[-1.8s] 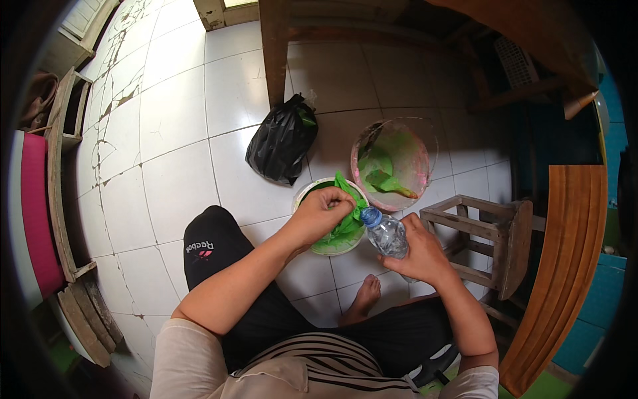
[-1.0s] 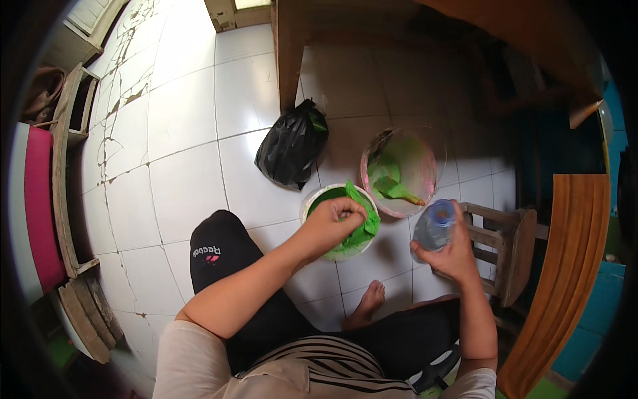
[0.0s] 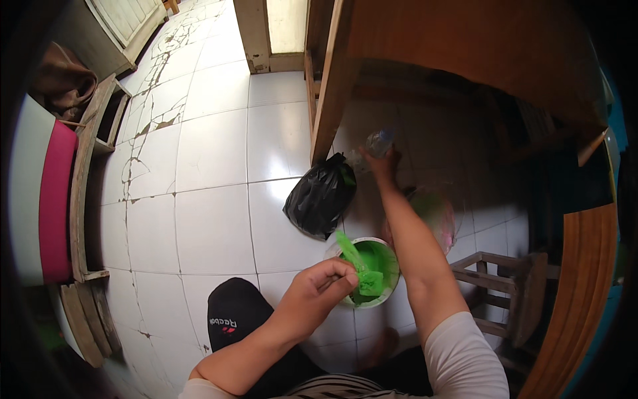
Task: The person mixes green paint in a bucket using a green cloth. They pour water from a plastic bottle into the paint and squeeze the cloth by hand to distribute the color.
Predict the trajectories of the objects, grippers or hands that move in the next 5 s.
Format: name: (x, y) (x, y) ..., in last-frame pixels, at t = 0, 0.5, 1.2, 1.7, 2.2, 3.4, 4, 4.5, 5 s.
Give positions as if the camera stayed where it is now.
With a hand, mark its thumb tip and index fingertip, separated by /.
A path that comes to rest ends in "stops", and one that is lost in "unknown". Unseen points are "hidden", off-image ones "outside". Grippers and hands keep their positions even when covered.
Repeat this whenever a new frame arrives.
left hand: (356, 279)/(359, 285) (350, 277)/(354, 279) (354, 274)/(358, 274) stops
right hand: (359, 150)/(381, 142) (357, 147)/(382, 141) (363, 153)/(383, 139) (402, 128)/(403, 119) (381, 131)/(386, 113) (377, 135)/(388, 121) (374, 134)/(386, 129) (376, 133)/(386, 131) (380, 136)/(388, 125)

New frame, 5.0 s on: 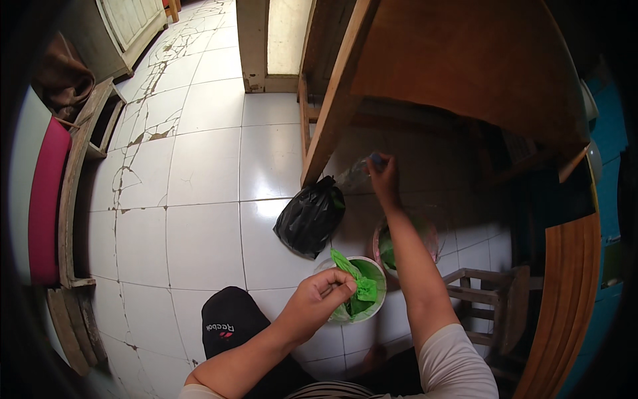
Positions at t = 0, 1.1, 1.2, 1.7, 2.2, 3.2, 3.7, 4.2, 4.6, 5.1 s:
green paint-covered plastic bag: (362, 285) (378, 283) (382, 282) (408, 253) (421, 282) (391, 272) (387, 269) (385, 272) (383, 261) (387, 259)
left hand: (353, 286)/(356, 289) (363, 280)/(367, 280) (366, 278)/(371, 279) (399, 237)/(402, 234) (380, 272)/(380, 239) (382, 287)/(381, 280) (391, 284)/(394, 275) (385, 275)/(386, 276) (379, 269)/(384, 262) (383, 265)/(386, 257)
right hand: (370, 160)/(378, 150) (365, 167)/(387, 147) (369, 169)/(389, 149) (410, 263)/(425, 249) (448, 266)/(449, 260) (408, 272)/(412, 265) (401, 274)/(409, 256) (402, 273)/(406, 265) (390, 279)/(402, 256) (400, 271)/(403, 263)

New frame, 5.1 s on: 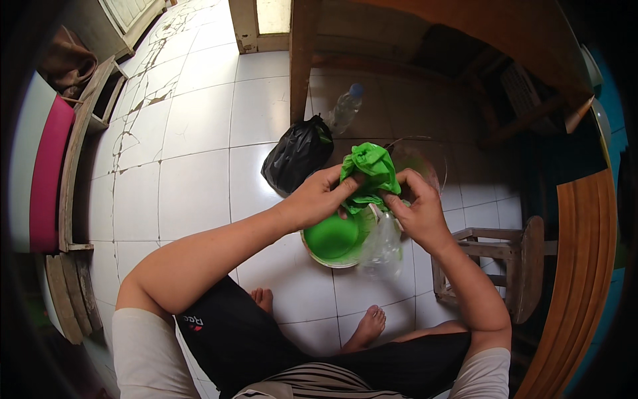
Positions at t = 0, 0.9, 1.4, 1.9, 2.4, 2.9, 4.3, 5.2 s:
left hand: (361, 181)/(368, 178) (350, 171)/(358, 168) (355, 174)/(364, 179) (355, 186)/(357, 185) (361, 187)/(360, 172) (356, 186)/(356, 181) (367, 206)/(374, 203) (366, 191)/(374, 185)
right hand: (386, 197)/(390, 188) (381, 197)/(380, 180) (377, 200)/(380, 185) (370, 202)/(368, 187) (374, 195)/(371, 181) (370, 196)/(369, 176) (374, 190)/(376, 185) (378, 187)/(379, 178)

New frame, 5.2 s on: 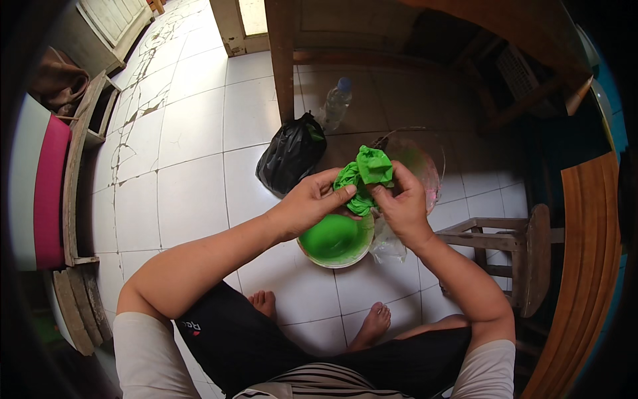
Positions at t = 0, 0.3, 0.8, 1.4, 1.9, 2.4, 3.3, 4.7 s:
green paint-covered plastic bag: (364, 181) (364, 179) (356, 192) (355, 191) (362, 186) (360, 192) (344, 177) (349, 176)
left hand: (355, 189)/(365, 182) (355, 186)/(362, 181) (345, 185)/(346, 182) (346, 182)/(351, 180) (341, 175)/(342, 151) (352, 205)/(357, 199) (344, 177)/(345, 166) (346, 177)/(347, 165)
right hand: (369, 184)/(370, 174) (372, 179)/(373, 169) (366, 192)/(366, 180) (366, 189)/(368, 179) (369, 184)/(367, 175) (371, 189)/(369, 177) (364, 196)/(368, 189) (367, 196)/(371, 192)

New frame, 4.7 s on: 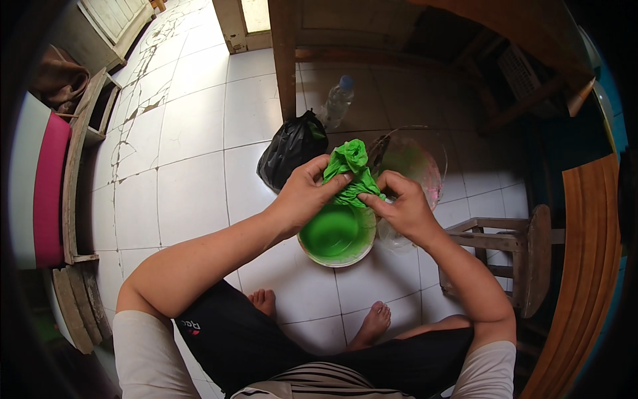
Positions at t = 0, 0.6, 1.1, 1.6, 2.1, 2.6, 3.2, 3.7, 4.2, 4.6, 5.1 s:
green paint-covered plastic bag: (352, 175) (353, 180) (366, 182) (360, 191) (367, 186) (366, 186) (365, 190) (368, 187) (369, 187) (363, 191) (347, 170)
left hand: (349, 176)/(351, 163) (355, 183)/(357, 174) (352, 175)/(355, 169) (352, 187)/(356, 163) (360, 189)/(363, 186) (355, 192)/(358, 184) (357, 182)/(359, 178) (359, 182)/(365, 178) (355, 185)/(354, 180) (371, 207)/(371, 190) (350, 176)/(354, 164)
right hand: (370, 195)/(374, 191) (367, 193)/(369, 184) (374, 181)/(377, 170) (368, 187)/(366, 175) (375, 177)/(376, 170) (376, 180)/(377, 172) (382, 181)/(381, 173) (383, 177)/(381, 170) (387, 173)/(387, 165) (373, 179)/(373, 169) (366, 194)/(369, 185)

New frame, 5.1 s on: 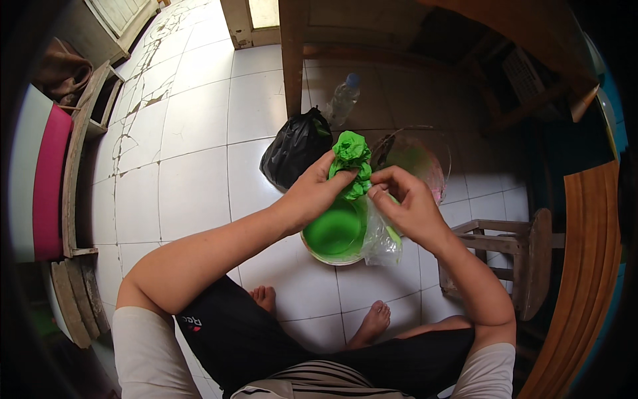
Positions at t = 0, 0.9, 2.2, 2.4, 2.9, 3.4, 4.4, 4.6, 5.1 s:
green paint-covered plastic bag: (352, 168) (360, 166) (358, 164) (360, 168) (366, 178) (374, 174) (359, 215) (356, 240) (358, 244)
left hand: (355, 174)/(359, 162) (359, 173)/(367, 167) (357, 171)/(361, 160) (363, 178)/(364, 164) (360, 175)/(362, 168) (354, 164)/(360, 171) (359, 216)/(354, 214) (348, 234)/(353, 246) (336, 248)/(357, 255)
right hand: (371, 192)/(373, 183) (375, 188)/(380, 184) (391, 181)/(390, 175) (390, 184)/(387, 176) (385, 177)/(381, 165) (390, 171)/(389, 165) (377, 230)/(368, 210) (378, 237)/(366, 223) (377, 225)/(370, 223)

